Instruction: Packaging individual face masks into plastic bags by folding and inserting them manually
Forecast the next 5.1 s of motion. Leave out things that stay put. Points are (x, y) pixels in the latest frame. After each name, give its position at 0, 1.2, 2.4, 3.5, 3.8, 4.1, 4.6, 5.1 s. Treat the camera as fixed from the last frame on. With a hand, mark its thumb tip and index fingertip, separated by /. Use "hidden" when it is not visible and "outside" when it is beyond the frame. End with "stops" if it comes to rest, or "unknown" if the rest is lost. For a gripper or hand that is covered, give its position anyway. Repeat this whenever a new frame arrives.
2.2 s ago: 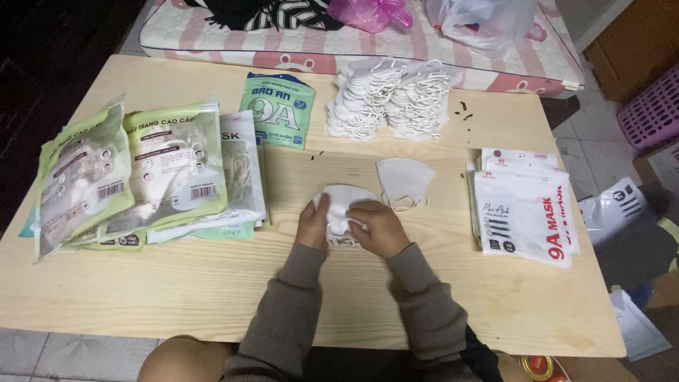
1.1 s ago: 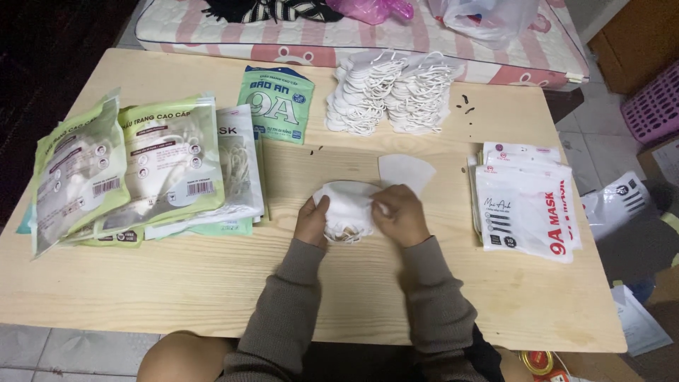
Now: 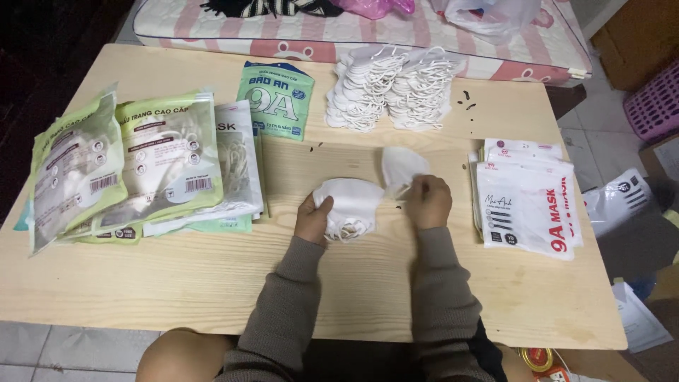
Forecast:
stack of white face masks: (349, 208) (349, 202) (352, 191) (351, 209) (357, 211) (343, 198) (335, 220) (337, 221)
left hand: (330, 196)/(329, 186) (306, 178)/(325, 173) (326, 194)/(324, 170) (337, 199)/(337, 184) (348, 203)/(343, 185) (318, 183)/(320, 170) (314, 181)/(328, 189) (315, 181)/(338, 183)
right hand: (416, 182)/(416, 181) (371, 210)/(365, 194) (353, 210)/(367, 187) (399, 182)/(396, 168) (359, 205)/(365, 188) (349, 204)/(360, 192) (342, 219)/(342, 208) (359, 209)/(350, 202)

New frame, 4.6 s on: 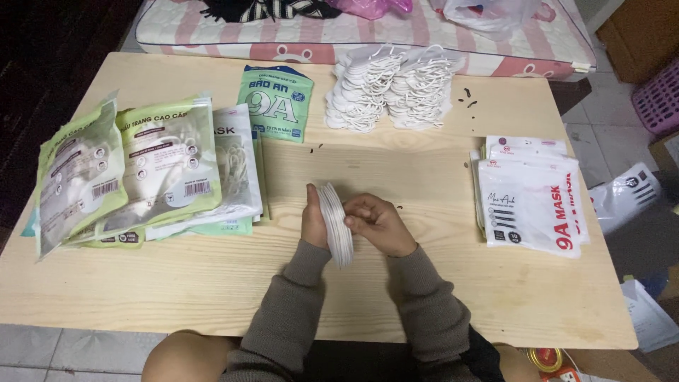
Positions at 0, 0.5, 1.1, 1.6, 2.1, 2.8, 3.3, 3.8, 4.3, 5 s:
stack of white face masks: (336, 221) (339, 221) (340, 221) (340, 221) (340, 221) (342, 221) (342, 223) (344, 223) (351, 206) (357, 188)
left hand: (315, 181)/(330, 190) (316, 181)/(339, 183) (318, 183)/(341, 184) (316, 184)/(341, 185) (318, 185)/(338, 187) (319, 186)/(340, 190) (324, 182)/(336, 188) (325, 183)/(334, 190) (318, 181)/(317, 180) (353, 208)/(342, 181)
right hand: (344, 219)/(343, 208) (361, 209)/(351, 202) (350, 206)/(345, 185) (349, 217)/(347, 197) (342, 219)/(341, 201) (350, 214)/(346, 194) (343, 217)/(340, 194) (344, 218)/(345, 200) (368, 198)/(379, 168) (367, 214)/(379, 163)

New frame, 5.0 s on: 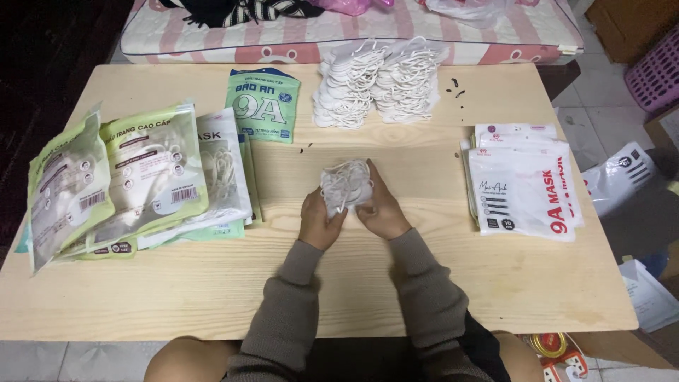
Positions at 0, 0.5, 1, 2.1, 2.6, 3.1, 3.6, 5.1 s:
stack of white face masks: (346, 187) (353, 189) (352, 186) (339, 181) (334, 180) (300, 196) (415, 251) (429, 228)
white 9A MASK plastic bag: (521, 193) (521, 193) (521, 193) (521, 193) (514, 188) (389, 232) (378, 218) (333, 224)
left hand: (344, 207)/(331, 181) (340, 208)/(336, 190) (338, 204)/(334, 187) (332, 202)/(328, 187) (329, 200)/(326, 187) (303, 215)/(300, 213) (394, 271)/(389, 257) (364, 232)/(363, 223)
right hand: (357, 212)/(366, 161) (358, 200)/(369, 165) (357, 196)/(370, 170) (516, 236)/(511, 220) (510, 221)/(506, 208) (344, 236)/(353, 207) (414, 256)/(412, 237) (430, 236)/(431, 219)

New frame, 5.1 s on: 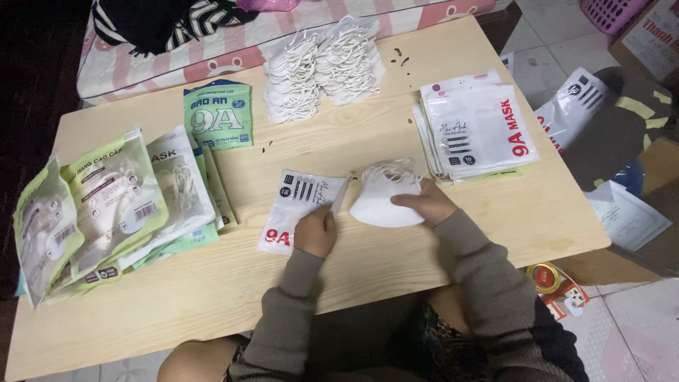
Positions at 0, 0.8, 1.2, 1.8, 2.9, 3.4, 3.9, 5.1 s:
stack of white face masks: (387, 195) (357, 254) (355, 260) (356, 217) hidden hidden hidden hidden
white 9A MASK plastic bag: (302, 212) (316, 203) (323, 196) (306, 204) (362, 277) (348, 235) (347, 244) (334, 226)
left hand: (332, 213)/(332, 205) (343, 224)/(343, 211) (310, 214)/(313, 199) (329, 215)/(324, 200) (361, 247)/(355, 233) (300, 219)/(306, 219) (311, 224)/(298, 206) (300, 216)/(287, 198)
right hand: (389, 202)/(388, 186) (363, 254)/(351, 245) (365, 266)/(345, 253) (349, 223)/(352, 218) (374, 217)/(372, 203) (379, 211)/(385, 171) (366, 216)/(369, 191) (349, 234)/(347, 212)

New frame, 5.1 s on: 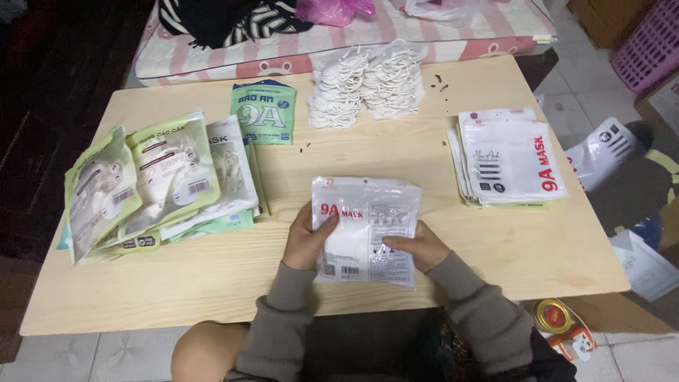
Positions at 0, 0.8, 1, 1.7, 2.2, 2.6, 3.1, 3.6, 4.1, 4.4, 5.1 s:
white 9A MASK plastic bag: (365, 230) (284, 89) (271, 106) (265, 106) stops
bunch of white face masks: (338, 87) (338, 87) (338, 87) (344, 83) (356, 153) (355, 158) (358, 165) stops
single white face mask: hidden hidden hidden hidden hidden hidden (369, 192) (369, 192) (372, 193) (369, 193) (322, 236)
left hand: (336, 215)/(323, 197) (322, 213)/(319, 205) (325, 218)/(320, 204) (326, 214)/(323, 204) (320, 213)/(318, 206) (318, 210)/(316, 202) (320, 211)/(320, 203) (318, 209)/(316, 203) (320, 209)/(317, 203) (321, 211)/(321, 206) (303, 218)/(310, 216)
right hand: (379, 240)/(378, 219) (294, 103)/(302, 86) (282, 110)/(293, 100) (342, 90)/(338, 85) (350, 186)/(339, 172) (354, 153)/(366, 118) (364, 191)/(384, 161) (365, 192)/(392, 162) (376, 194)/(391, 174) (375, 191)/(386, 175) (365, 182)/(380, 164)

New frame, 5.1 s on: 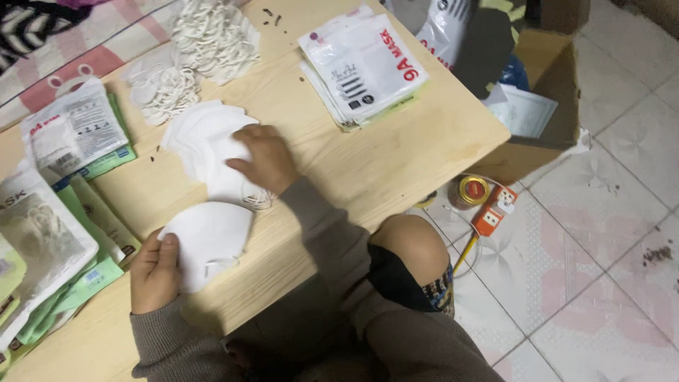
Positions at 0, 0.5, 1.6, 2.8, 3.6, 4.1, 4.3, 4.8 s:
single white face mask: (207, 242) (216, 234) stops
single white face mask: (236, 170) (237, 167) (226, 217) hidden hidden hidden hidden hidden
single white face mask: hidden hidden hidden (243, 165) (251, 172) (223, 221) stops
left hand: (170, 236)/(181, 229) (173, 226)/(181, 225) (181, 223)/(190, 216) (184, 226)/(196, 227) (187, 221)/(197, 216) stops
right hand: (226, 162)/(232, 136) (247, 173)/(250, 131) (215, 191)/(213, 179) (249, 161)/(257, 133) (241, 145)/(238, 128) (209, 203)/(210, 195) (204, 207)/(207, 199) (244, 159)/(252, 127)

